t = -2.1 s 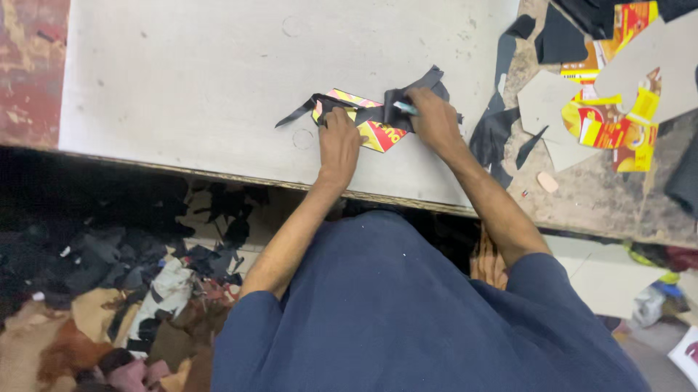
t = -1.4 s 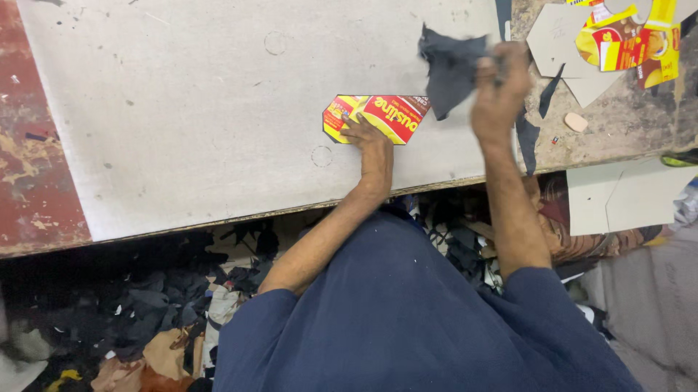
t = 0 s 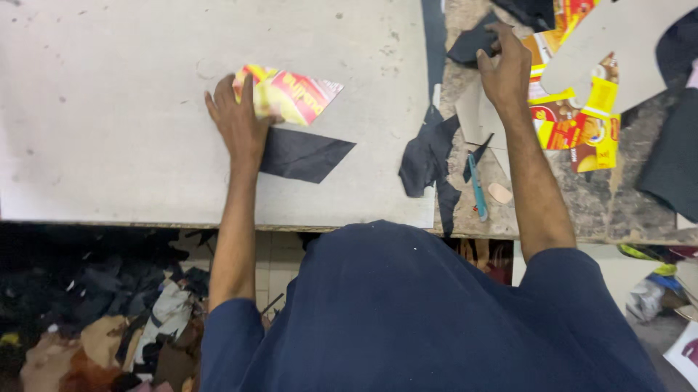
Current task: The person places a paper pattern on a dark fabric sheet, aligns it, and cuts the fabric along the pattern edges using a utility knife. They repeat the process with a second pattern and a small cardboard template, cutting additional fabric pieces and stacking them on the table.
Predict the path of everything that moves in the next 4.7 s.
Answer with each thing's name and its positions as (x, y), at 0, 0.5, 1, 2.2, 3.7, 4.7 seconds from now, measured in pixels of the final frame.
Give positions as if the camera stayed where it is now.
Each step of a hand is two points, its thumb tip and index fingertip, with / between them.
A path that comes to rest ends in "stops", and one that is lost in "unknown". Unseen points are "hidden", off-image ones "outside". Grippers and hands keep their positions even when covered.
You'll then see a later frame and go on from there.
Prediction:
dark cut fabric panel: (303, 155) (303, 155) (303, 155) (279, 146) (663, 252) (661, 325)
dark cut fabric panel: (473, 41) (372, 139) (313, 114) (309, 143) (640, 252) (638, 322)
left hand: (278, 122)/(249, 82) (365, 181)/(365, 156) (275, 104)/(278, 95) (267, 180)/(269, 165) (472, 161)/(490, 146) (684, 150)/outside
right hand: (478, 53)/(489, 28) (385, 156)/(388, 128) (330, 145)/(338, 120) (293, 208)/(294, 162) (631, 250)/(651, 252) (644, 329)/(671, 342)

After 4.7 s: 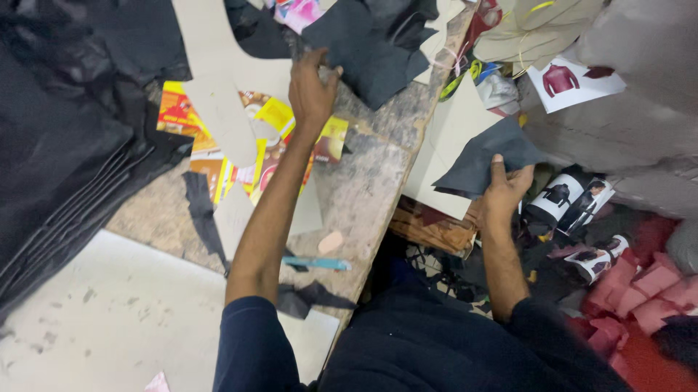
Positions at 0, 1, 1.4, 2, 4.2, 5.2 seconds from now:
dark cut fabric panel: (485, 167) (510, 76) hidden hidden hidden hidden
dark cut fabric panel: (487, 158) (510, 71) hidden hidden hidden hidden
large rounded black fabric piece: (398, 22) (380, 14) (363, 31) (365, 19) hidden hidden
left hand: (339, 68)/(325, 45) (344, 39)/(343, 46) (345, 74)/(320, 66) (381, 87)/(354, 52) outside outside
right hand: (495, 156)/(514, 140) (508, 74)/(520, 55) (376, 45)/(380, 31) (363, 53)/(370, 46) outside unknown

